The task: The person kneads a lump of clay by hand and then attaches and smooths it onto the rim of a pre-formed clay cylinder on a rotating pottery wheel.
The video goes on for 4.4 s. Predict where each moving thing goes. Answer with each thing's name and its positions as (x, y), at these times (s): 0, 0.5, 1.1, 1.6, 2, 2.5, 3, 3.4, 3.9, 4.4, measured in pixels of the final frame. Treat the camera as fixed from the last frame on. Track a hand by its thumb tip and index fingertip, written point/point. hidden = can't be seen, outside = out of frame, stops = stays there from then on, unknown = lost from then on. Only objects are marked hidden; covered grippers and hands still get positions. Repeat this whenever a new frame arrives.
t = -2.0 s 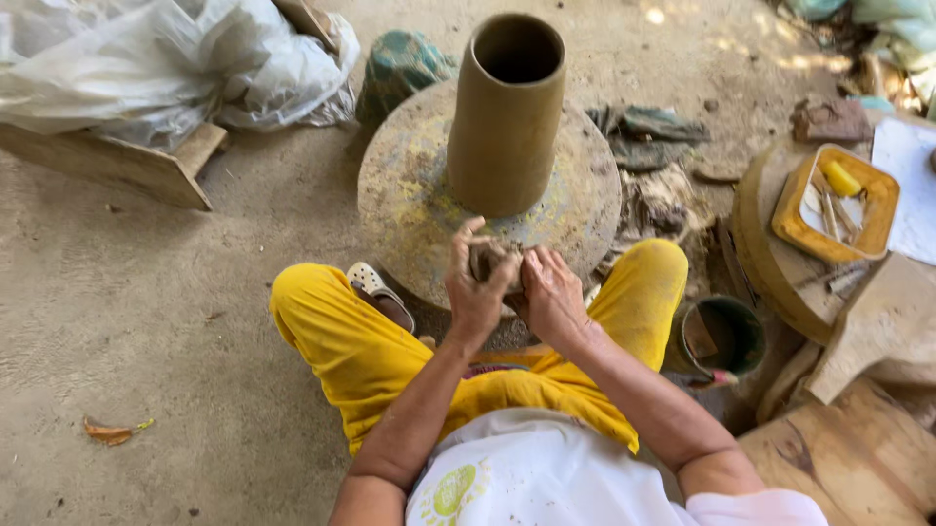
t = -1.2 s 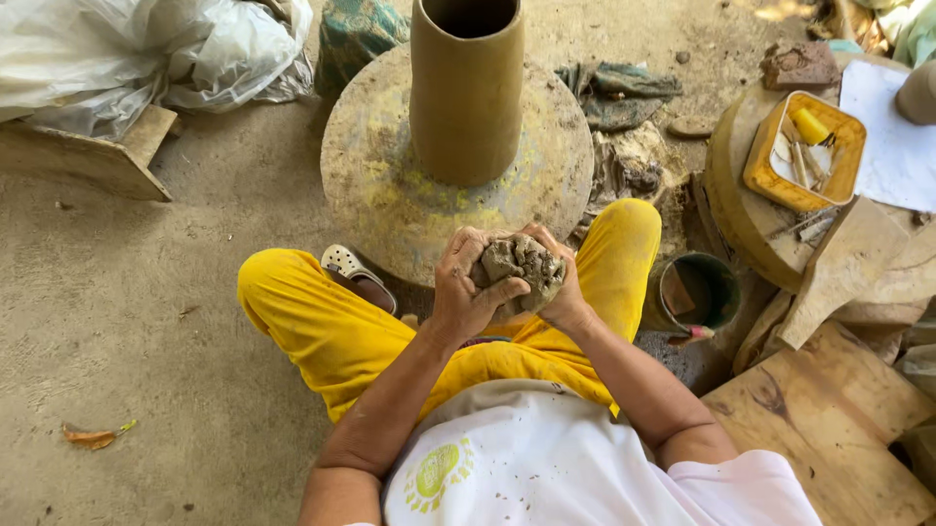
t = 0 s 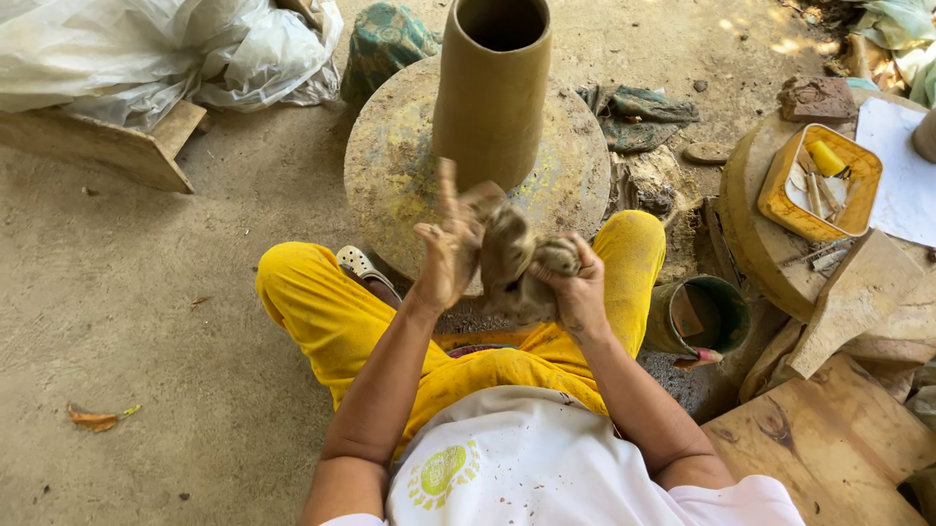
lump of brown clay: (518, 260) (505, 262) (514, 255) (480, 286) (481, 308) (462, 321) (475, 318) (468, 306) (444, 303) (437, 300)
left hand: (447, 215)/(452, 173) (506, 252)/(498, 250) (530, 296)/(489, 220) (468, 286)/(465, 256) (465, 276)/(477, 260) (430, 277)/(455, 261) (453, 276)/(468, 269) (430, 278)/(454, 270) (423, 269)/(449, 262) (412, 270)/(441, 267)
right hand: (529, 270)/(543, 249) (495, 279)/(514, 232) (503, 262)/(519, 238) (513, 322)/(493, 274) (516, 332)/(494, 292) (490, 330)/(485, 314) (502, 325)/(496, 310) (518, 306)/(507, 304) (604, 318)/(593, 301) (689, 243)/(691, 235)

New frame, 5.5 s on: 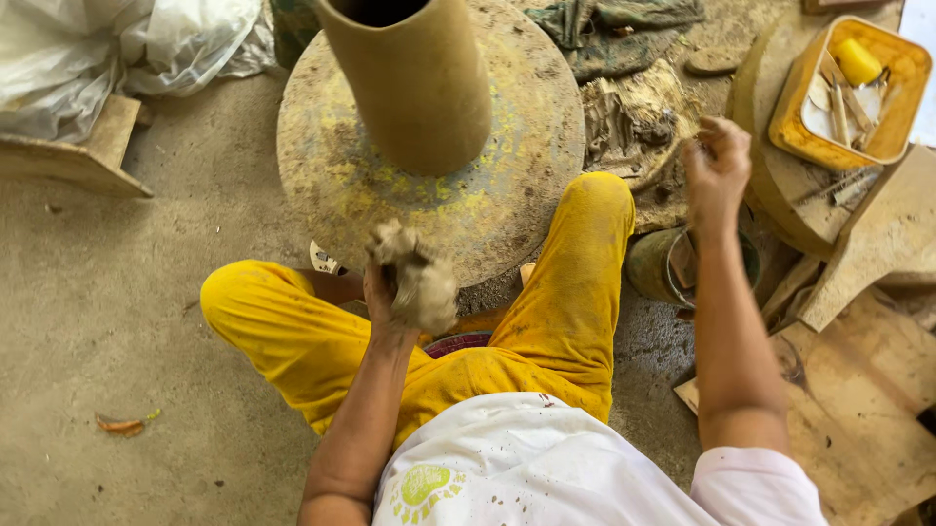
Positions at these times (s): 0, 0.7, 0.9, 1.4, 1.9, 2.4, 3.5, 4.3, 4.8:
lump of brown clay: (414, 279) (453, 266) (456, 261) (351, 294) (349, 267) (390, 307) (419, 252) (438, 280) (472, 243)
left hand: (370, 247)/(394, 233) (426, 292)/(436, 227) (422, 263)/(436, 236) (246, 288)/(286, 273) (258, 279)/(303, 256) (354, 333)/(393, 221) (441, 277)/(385, 231) (388, 279)/(446, 220) (468, 334)/(423, 191)
right hand: (681, 152)/(691, 131) (480, 289)/(487, 222) (471, 259)/(480, 231) (326, 51)/outside (365, 238)/(348, 155) (406, 285)/(392, 210) (433, 287)/(429, 252) (480, 281)/(444, 243) (487, 317)/(499, 242)

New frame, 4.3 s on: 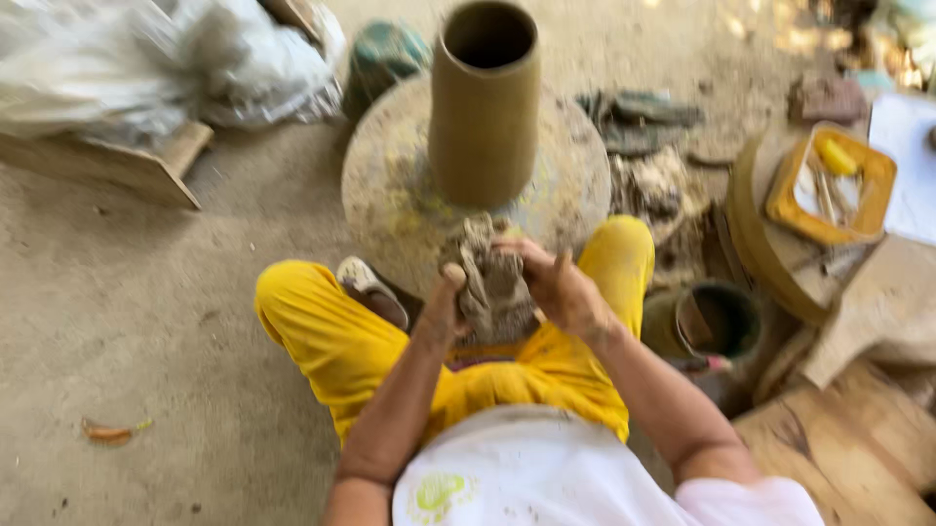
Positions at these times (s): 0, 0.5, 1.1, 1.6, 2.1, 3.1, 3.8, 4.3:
lump of brown clay: (490, 281) (519, 256) (499, 247) (448, 265) (490, 306) (500, 258) (499, 259) (522, 275)
left hand: (454, 268)/(498, 235) (522, 320)/(490, 202) (518, 272)/(510, 238) (386, 217)/(441, 217) (432, 243)/(500, 229) (524, 291)/(500, 244) (458, 219)/(521, 206) (518, 311)/(507, 199)
right hand: (529, 283)/(499, 250) (520, 329)/(532, 269) (502, 253)/(505, 246) (487, 335)/(475, 287) (508, 294)/(491, 249) (500, 276)/(491, 267) (518, 275)/(519, 239) (520, 338)/(512, 247)

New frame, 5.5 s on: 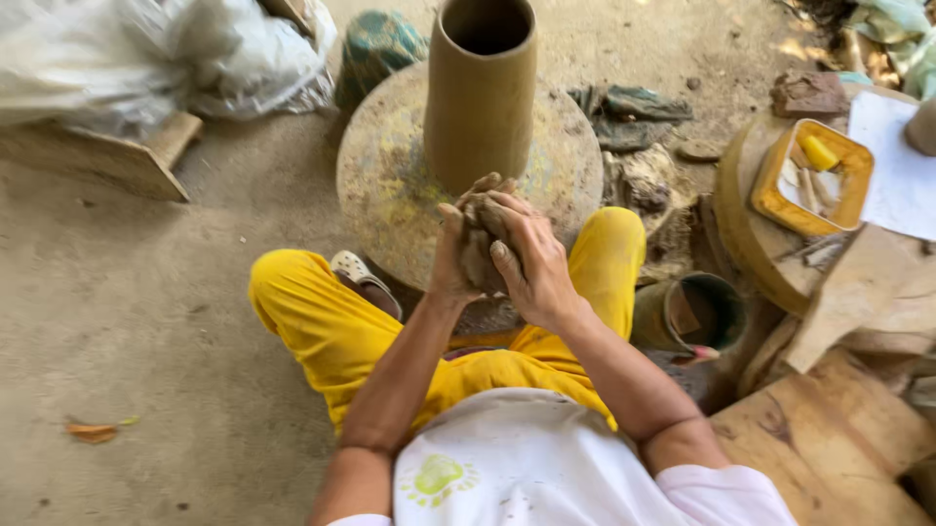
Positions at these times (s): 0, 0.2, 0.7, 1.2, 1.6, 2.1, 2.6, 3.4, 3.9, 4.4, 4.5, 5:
lump of brown clay: (484, 238) (476, 249) (499, 267) (518, 288) (497, 259) (542, 265) (499, 262) (490, 246) (502, 223) (533, 274) (537, 257) (540, 237)
left hand: (439, 223)/(485, 194) (422, 221)/(474, 199) (513, 269)/(500, 234) (521, 294)/(510, 243) (524, 268)/(515, 237) (560, 290)/(536, 216) (522, 259)/(512, 236) (521, 258)/(501, 209) (545, 265)/(490, 198) (559, 314)/(529, 217) (555, 313)/(516, 207) (564, 297)/(544, 238)
right hand: (507, 250)/(505, 215) (551, 250)/(556, 188) (485, 308)/(529, 233) (514, 339)/(539, 219) (483, 322)/(548, 231) (517, 314)/(578, 225) (518, 348)/(554, 238) (505, 348)/(521, 236) (483, 290)/(510, 224) (517, 289)/(504, 209) (515, 267)/(518, 207) (621, 271)/(597, 129)

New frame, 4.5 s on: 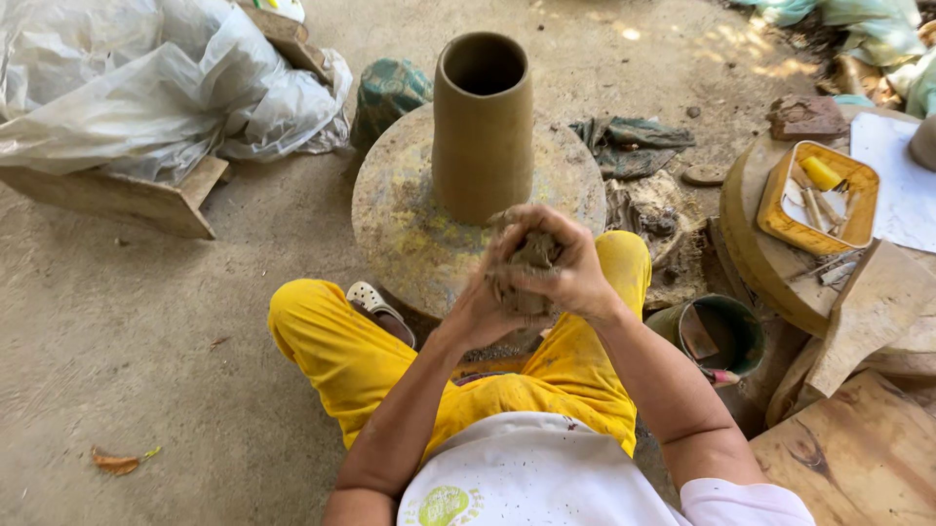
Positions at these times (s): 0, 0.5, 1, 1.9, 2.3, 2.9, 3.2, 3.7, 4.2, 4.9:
lump of brown clay: (528, 270) (532, 252) (543, 242) (541, 246) (548, 223) (518, 225) (532, 256) (549, 250) (560, 252) (533, 283)
left hand: (550, 325)/(509, 225) (556, 308)/(537, 253) (557, 310)/(527, 249) (551, 327)/(522, 233) (553, 287)/(485, 218) (549, 278)/(506, 208) (547, 328)/(537, 218) (564, 337)/(556, 246) (554, 351)/(554, 249) (551, 334)/(538, 227)
right hand: (505, 280)/(506, 223) (592, 276)/(569, 148) (530, 249)/(560, 164) (518, 235)/(548, 164) (530, 212)/(569, 149) (497, 245)/(515, 161) (504, 276)/(503, 192) (523, 247)/(542, 169) (546, 233)/(568, 146) (502, 311)/(498, 239)

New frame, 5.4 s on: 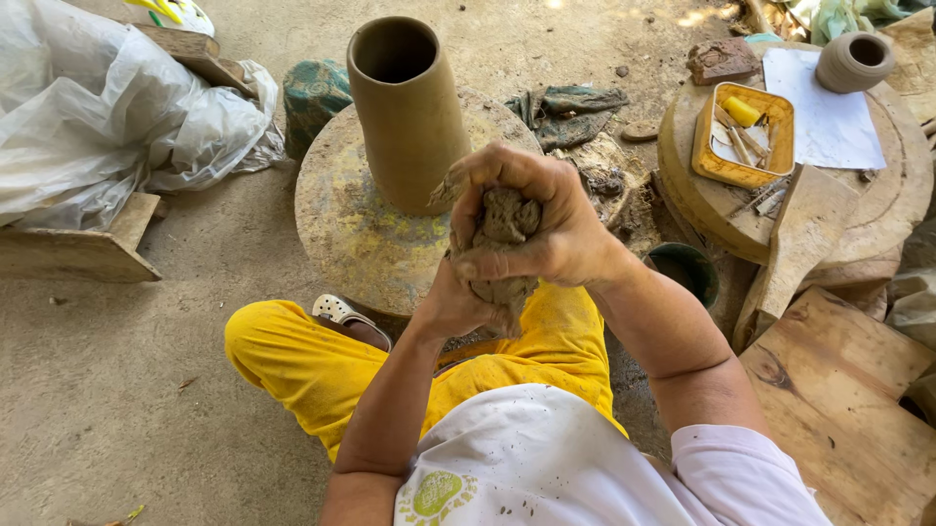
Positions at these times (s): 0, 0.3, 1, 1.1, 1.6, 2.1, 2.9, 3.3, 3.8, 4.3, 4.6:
lump of brown clay: (505, 245) (520, 226) (574, 35) (531, 24) (476, 52) (477, 52) (480, 46) (479, 36) (476, 19) (467, 20) (455, 36)
left hand: (526, 307)/(507, 211) (520, 327)/(494, 211) (440, 165)/(428, 89) (407, 138)/(399, 59) (388, 125)/(389, 46) (378, 85)/(371, 75) (403, 138)/(407, 1) (409, 135)/(410, 4) (424, 116)/outside (426, 65)/outside (355, 222)/(324, 229)
right hand: (469, 272)/(456, 183) (485, 220)/(500, 149) outside outside outside outside outside outside outside outside outside

